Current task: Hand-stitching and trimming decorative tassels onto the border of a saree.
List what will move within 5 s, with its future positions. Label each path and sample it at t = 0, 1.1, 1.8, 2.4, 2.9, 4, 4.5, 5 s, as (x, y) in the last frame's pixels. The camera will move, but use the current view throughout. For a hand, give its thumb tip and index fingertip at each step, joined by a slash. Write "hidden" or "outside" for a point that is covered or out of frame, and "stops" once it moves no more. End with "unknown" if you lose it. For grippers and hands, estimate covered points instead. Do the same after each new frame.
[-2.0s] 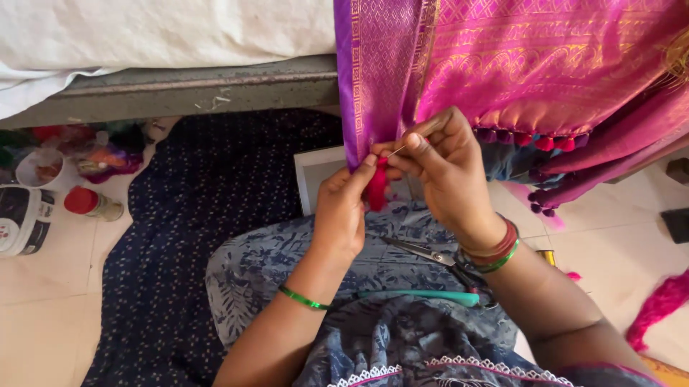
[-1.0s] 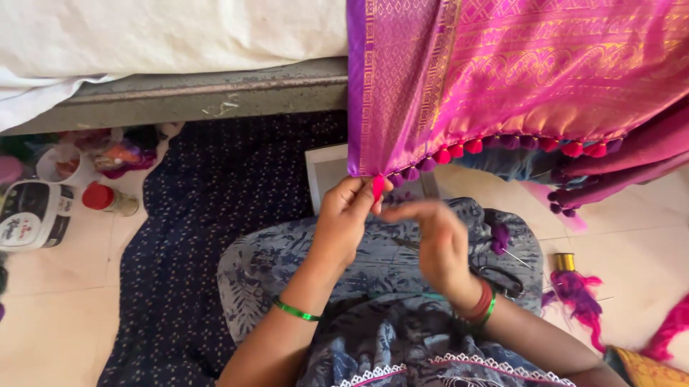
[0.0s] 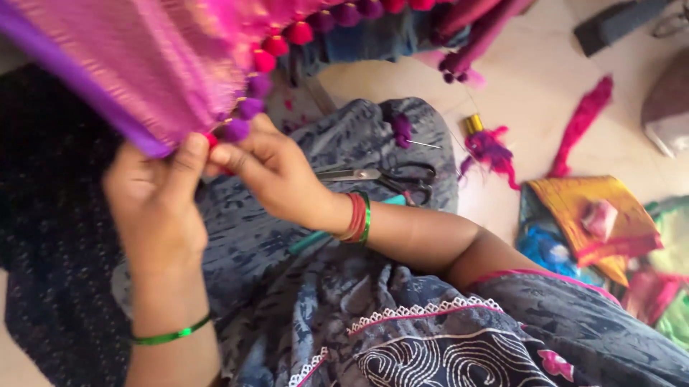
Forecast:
teal comb: (334, 229) (334, 126) (319, 128) (313, 245) stops
pink and purple silk saree: (215, 38) outside outside outside outside outside outside outside
red silk thread tassel: (211, 142) (213, 156) (212, 146) (224, 128) (231, 133) hidden hidden (223, 132)
left hand: (197, 136)/(188, 131) (194, 117)/(215, 116) (199, 114)/(218, 118) (217, 130)/(233, 124) (211, 137)/(173, 110) (212, 117)/(209, 108) stops
right hand: (221, 156)/(221, 169) (300, 150)/(256, 168) (283, 146)/(239, 166) (304, 261)/(282, 241) (241, 117)/(233, 133) outside unknown

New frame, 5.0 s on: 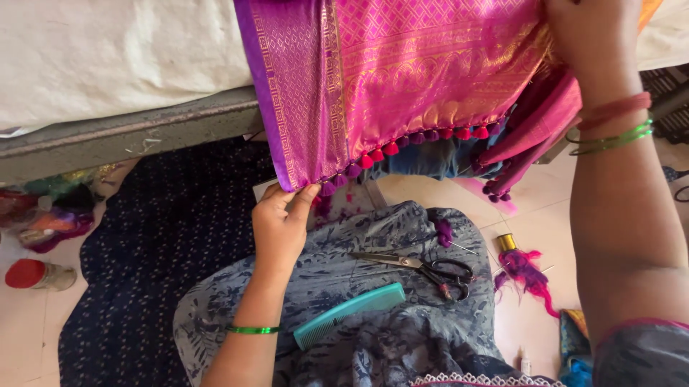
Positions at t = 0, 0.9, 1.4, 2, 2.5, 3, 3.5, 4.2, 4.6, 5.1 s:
red silk thread tassel: (315, 200) (315, 196) (315, 193) (316, 200) (317, 206) (324, 223) (319, 217) (313, 209) (305, 200) (309, 204)
left hand: (314, 187)/(310, 179) (307, 189)/(315, 189) (300, 183)/(307, 182) (311, 195)/(323, 198) (311, 190)/(320, 191) (320, 208)/(329, 208) (302, 205)/(308, 198) (307, 201)/(313, 199) (301, 202)/(307, 200) (307, 206)/(312, 203)

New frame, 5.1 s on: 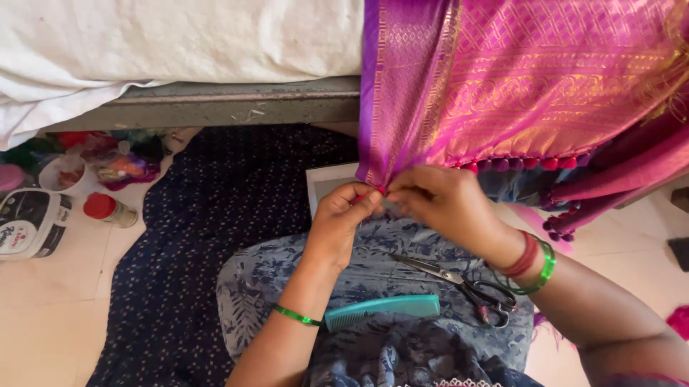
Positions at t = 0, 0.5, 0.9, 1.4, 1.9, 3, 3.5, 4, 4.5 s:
red silk thread tassel: (377, 195) (355, 198) (360, 195) (370, 196) hidden (395, 193) stops
left hand: (375, 196)/(379, 194) (373, 195)/(369, 195) (375, 193)/(374, 189) (377, 197)/(379, 190) (368, 185)/(367, 179) (384, 181)/(379, 183) (380, 184)/(371, 182) (382, 182)/(374, 183) (384, 191)/(382, 192)
right hand: (395, 199)/(392, 191) (380, 187)/(369, 178) (377, 177)/(370, 168) (419, 202)/(405, 196) (365, 163)/(364, 161) (402, 180)/(399, 184) (402, 182)/(400, 186) (400, 182)/(399, 184) (398, 182)/(402, 180)

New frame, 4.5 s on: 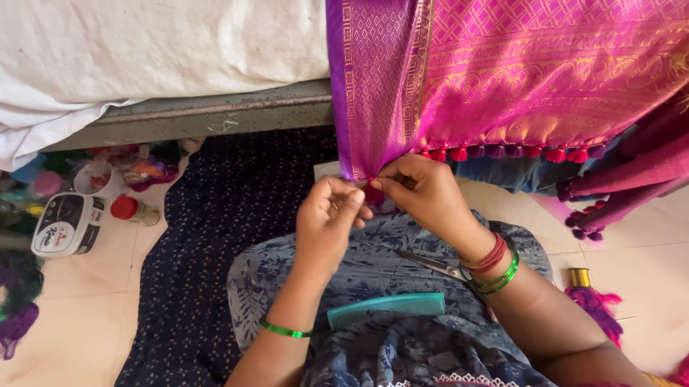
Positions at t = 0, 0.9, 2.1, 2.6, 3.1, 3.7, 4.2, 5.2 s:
left hand: (360, 194)/(359, 195) (361, 196)/(362, 192) (380, 209)/(370, 201) (358, 195)/(363, 182) (355, 191)/(365, 170) (363, 186)/(372, 166) (353, 201)/(357, 183) (357, 187)/(353, 190)
right hand: (377, 184)/(382, 181) (372, 197)/(358, 181) (385, 193)/(386, 190) (393, 188)/(391, 185) (387, 189)/(387, 185) (390, 191)/(391, 185) (384, 189)/(384, 185) (394, 198)/(385, 190)

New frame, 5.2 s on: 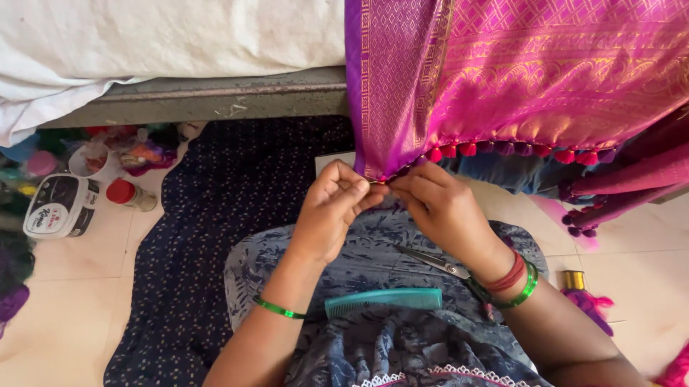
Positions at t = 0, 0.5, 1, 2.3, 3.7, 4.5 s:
red silk thread tassel: (379, 185) (374, 194) (369, 204) (390, 204) (373, 176) (375, 173)
thin gold thread: (378, 183) hidden hidden (399, 194) (372, 176) (367, 179)
left hand: (366, 181)/(362, 184) (384, 188)/(382, 185) (361, 193)/(363, 195) (388, 194)/(386, 190) (372, 192)/(369, 194) (357, 185)/(354, 186)
right hand: (404, 193)/(395, 185) (400, 180)/(394, 171) (380, 199)/(371, 185) (408, 198)/(403, 184) (484, 281)/(481, 276) (495, 320)/(492, 311)

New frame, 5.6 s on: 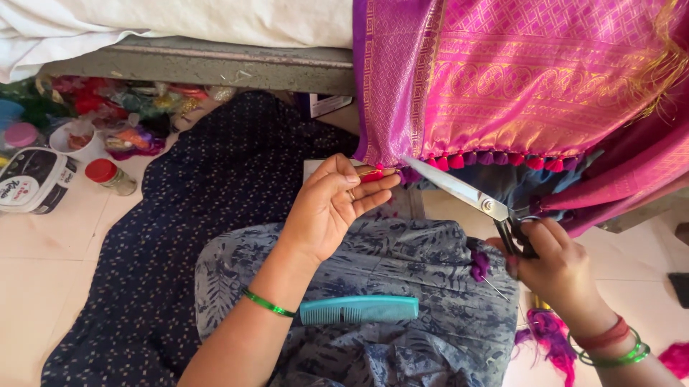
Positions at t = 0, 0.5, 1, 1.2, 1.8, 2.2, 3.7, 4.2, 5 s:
black-handled scissors: (493, 209) (443, 241) (467, 238) (479, 222) (416, 179) (412, 173) (435, 306) stops
pink and purple silk saree: (495, 81) (495, 81) (490, 76) (491, 74) (497, 69) (497, 69) (488, 97) (480, 108) (460, 111)
red silk thread tassel: (375, 174) (375, 173) (361, 163) (363, 169) (364, 166) (366, 161) (375, 153) (374, 170) (344, 149)
needle with red thread: hidden hidden hidden hidden hidden hidden (456, 232) (469, 275) (469, 275)
left hand: (352, 176)/(348, 178) (360, 184)/(357, 183) (377, 146)/(377, 136) (372, 155)/(374, 152) (366, 171)/(373, 176) (366, 165)/(374, 165) (392, 161)/(389, 139) (369, 137)/(380, 147) (359, 197)/(364, 208)
right hand: (496, 250)/(515, 239) (472, 298)/(472, 294) (486, 291)/(492, 278) (491, 277)/(505, 258) (426, 232)/(457, 196) (421, 226)/(450, 189) (463, 244)/(463, 242) (461, 341)/(452, 310) (455, 344)/(453, 315)

